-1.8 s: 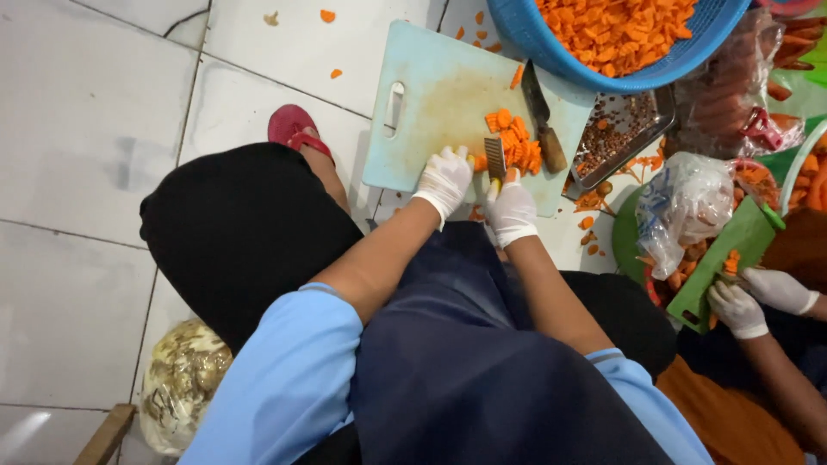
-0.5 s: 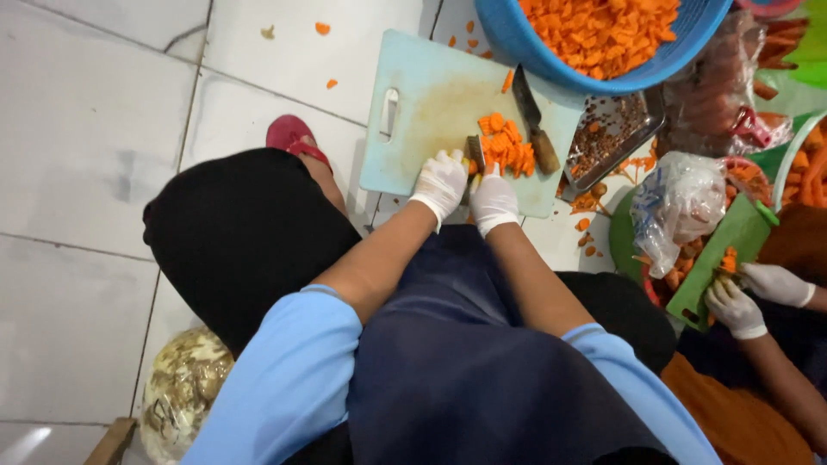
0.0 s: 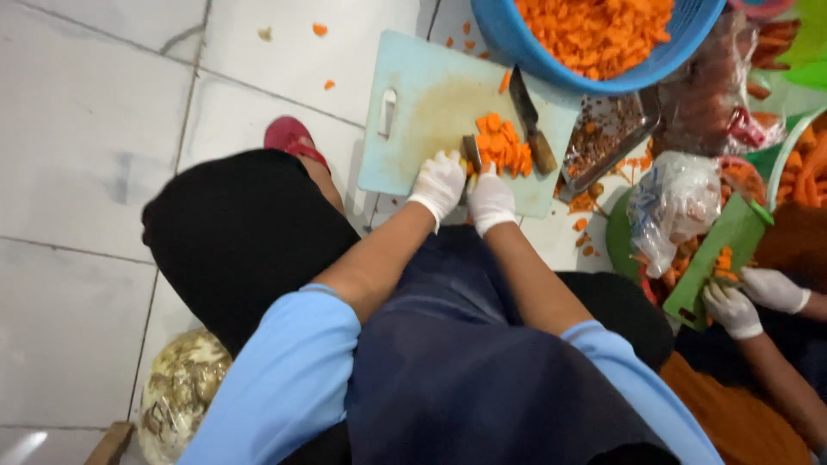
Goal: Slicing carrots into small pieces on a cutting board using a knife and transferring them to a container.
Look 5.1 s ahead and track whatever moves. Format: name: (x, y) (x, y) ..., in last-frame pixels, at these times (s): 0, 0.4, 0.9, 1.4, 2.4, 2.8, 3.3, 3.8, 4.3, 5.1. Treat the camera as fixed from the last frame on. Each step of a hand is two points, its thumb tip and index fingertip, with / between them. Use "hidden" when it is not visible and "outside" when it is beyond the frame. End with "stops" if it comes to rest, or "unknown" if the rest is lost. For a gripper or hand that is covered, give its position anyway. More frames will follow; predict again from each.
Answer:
crinkle cutter with wavy blade: (473, 155) (480, 155) (481, 158) (479, 158) (474, 160) (476, 160) (473, 163) (471, 166) stops
left hand: (464, 159)/(457, 164) (466, 157)/(461, 163) (466, 160)/(462, 167) (467, 161)/(461, 169) (475, 162)/(466, 165) (475, 160)/(466, 161) (465, 166)/(461, 173) (474, 163)/(462, 164) (464, 171)/(462, 174) (460, 176)/(458, 174)
right hand: (474, 177)/(492, 164) (479, 179)/(493, 174) (480, 180)/(497, 174) (478, 182)/(493, 176) (476, 181)/(493, 168) (477, 190)/(493, 172) (476, 189)/(492, 174) (474, 192)/(489, 179) stops

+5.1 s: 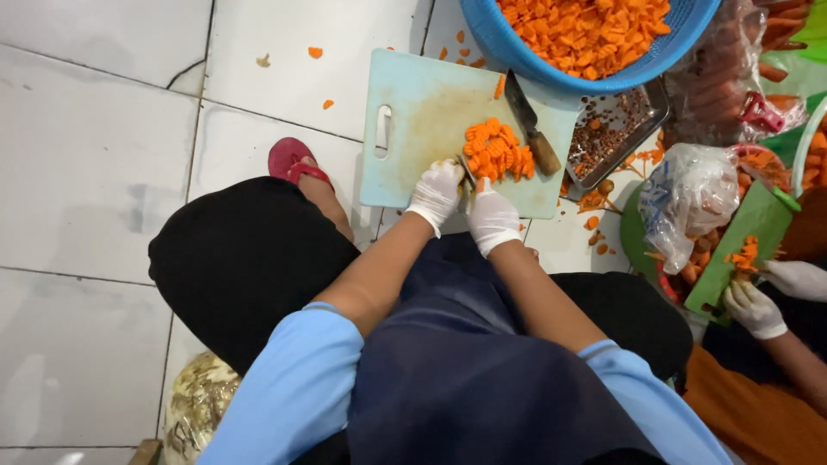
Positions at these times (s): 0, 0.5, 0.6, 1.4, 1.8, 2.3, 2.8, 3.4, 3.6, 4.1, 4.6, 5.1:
crinkle cutter with wavy blade: (467, 172) (462, 170) (459, 166) (459, 168) (458, 163) (453, 164) (457, 158) (528, 196) (529, 194) (527, 188) (452, 157) (433, 152)
left hand: (460, 178)/(458, 177) (460, 179)/(457, 176) (459, 178)/(457, 176) (456, 176)/(454, 177) (454, 176)/(452, 177) (451, 175)/(450, 175) (452, 171)/(447, 170) (696, 101)/(703, 85) (495, 145)/(495, 143) (451, 154)/(453, 140) (428, 162)/(425, 160) (432, 165)/(428, 162)
right hand: (475, 199)/(485, 184) (469, 195)/(482, 175) (469, 189)/(483, 169) (467, 192)/(481, 176) (465, 190)/(481, 170) (461, 188)/(474, 168) (461, 180)/(475, 168) (526, 222)/(531, 216) (522, 215)/(534, 209) (517, 209)/(532, 202) (457, 178)/(469, 171) (440, 175)/(459, 164)

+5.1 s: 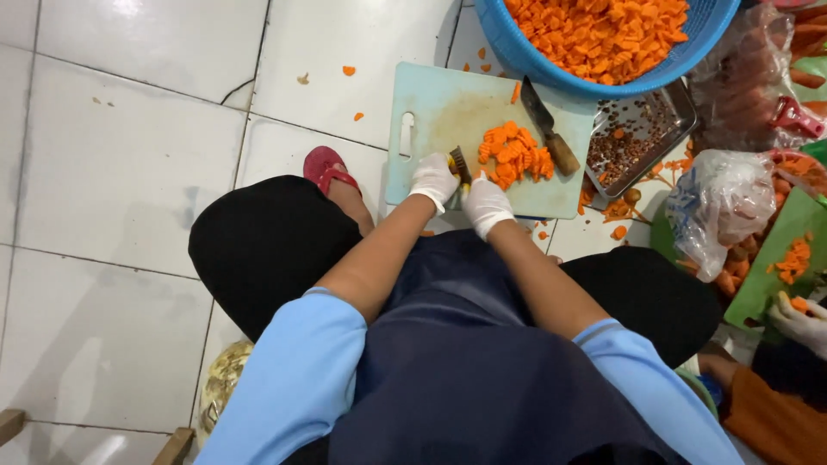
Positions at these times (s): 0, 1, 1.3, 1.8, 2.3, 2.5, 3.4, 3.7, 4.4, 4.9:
crinkle cutter with wavy blade: (460, 165) (537, 163) (480, 163) (454, 168) (515, 162) (575, 165) (573, 162) (563, 158) (499, 153) (476, 150)
left hand: (458, 176)/(454, 173) (479, 145)/(474, 141) (447, 171)/(443, 167) (447, 173)/(441, 172) (444, 166)/(442, 163) (439, 146)/(438, 142) (470, 131)/(469, 127) (479, 134)/(473, 127) (448, 169)/(443, 167) (446, 181)/(454, 164)
right hand: (466, 186)/(485, 176) (527, 185)/(542, 179) (483, 181)/(493, 177) (462, 185)/(473, 175) (511, 183)/(522, 180) (563, 190)/(574, 187) (559, 187)/(573, 188) (549, 180)/(564, 181) (492, 175)/(509, 170) (471, 173)/(489, 164)

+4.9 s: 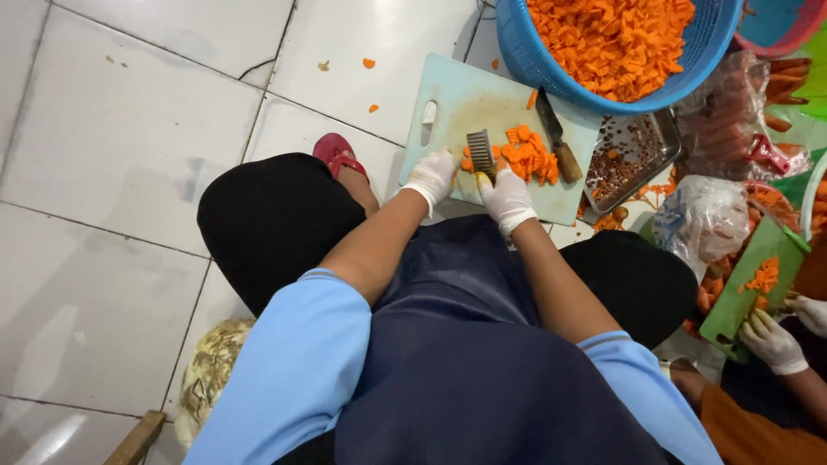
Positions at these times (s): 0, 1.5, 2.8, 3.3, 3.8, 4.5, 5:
crinkle cutter with wavy blade: (481, 152) (466, 171) (645, 191) (641, 190) (593, 174) (537, 165) (510, 159)
left hand: (447, 181)/(456, 165) (455, 185)/(449, 167) (478, 177)/(482, 171) (490, 171)/(491, 177) (446, 182)/(444, 177) (472, 170)/(455, 168) (457, 180)/(458, 178)
right hand: (474, 174)/(492, 167) (470, 188)/(484, 184) (629, 213)/(637, 213) (622, 212)/(631, 213) (577, 195)/(590, 193) (528, 184)/(539, 181) (498, 183)/(517, 179)

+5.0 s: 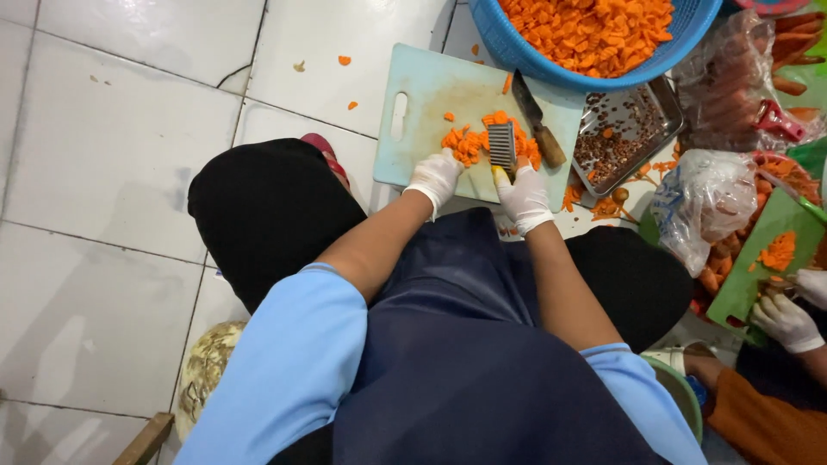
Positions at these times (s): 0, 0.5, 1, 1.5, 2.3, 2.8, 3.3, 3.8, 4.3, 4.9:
crinkle cutter with wavy blade: (501, 146) (465, 156) (452, 162) (475, 150) (612, 156) (622, 159) (548, 153) (463, 156) (456, 161) (490, 142)
left hand: (450, 172)/(451, 170) (449, 183)/(446, 166) (447, 179)/(445, 172) (446, 170)/(442, 163) (471, 145)/(472, 141) (486, 140)/(486, 129) (439, 188)/(436, 179) (448, 176)/(445, 165) (449, 174)/(447, 169) (455, 167)/(451, 161)
right hand: (490, 172)/(510, 167) (468, 176)/(481, 173) (457, 180)/(471, 176) (475, 171)/(489, 166) (596, 178)/(607, 176) (608, 178)/(614, 181) (538, 177)/(552, 171) (469, 178)/(477, 176) (462, 180)/(471, 176) (486, 166)/(500, 166)

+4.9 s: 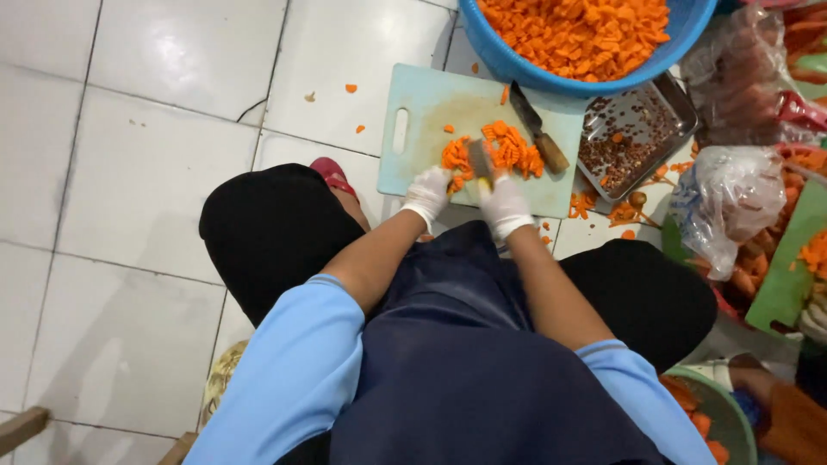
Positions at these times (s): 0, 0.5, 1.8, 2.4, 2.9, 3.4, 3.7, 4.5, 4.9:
light blue cutting board: (481, 141) (481, 141) (481, 141) (481, 141) (481, 141) (481, 141) (481, 137) (473, 133) outside
crinkle cutter with wavy blade: (481, 160) (610, 148) (519, 144) (445, 172) (435, 166) (489, 124) (555, 130) (658, 109) (601, 100)
knife with wooden handle: (536, 128) (536, 128) (536, 128) (536, 128) (536, 128) (536, 128) (531, 122) (590, 84) (533, 71)
pile of carrot slices: (501, 151) (501, 151) (501, 151) (501, 151) (501, 151) (501, 151) (486, 155) (495, 144) (562, 8)
left hand: (451, 188)/(447, 182) (465, 145)/(452, 132) (423, 181)/(424, 181) (437, 174)/(431, 169) (434, 177)/(431, 174) (433, 172)/(430, 166) (417, 147)/(382, 134) (387, 142)/(383, 146) (465, 14)/(448, 16)
right hand: (479, 183)/(493, 183) (590, 173)/(606, 170) (512, 169)/(525, 166) (449, 189)/(460, 187) (439, 185)/(453, 183) (487, 150)/(502, 134) (549, 155)/(563, 150) (619, 122)/(619, 122) (558, 107)/(562, 108)

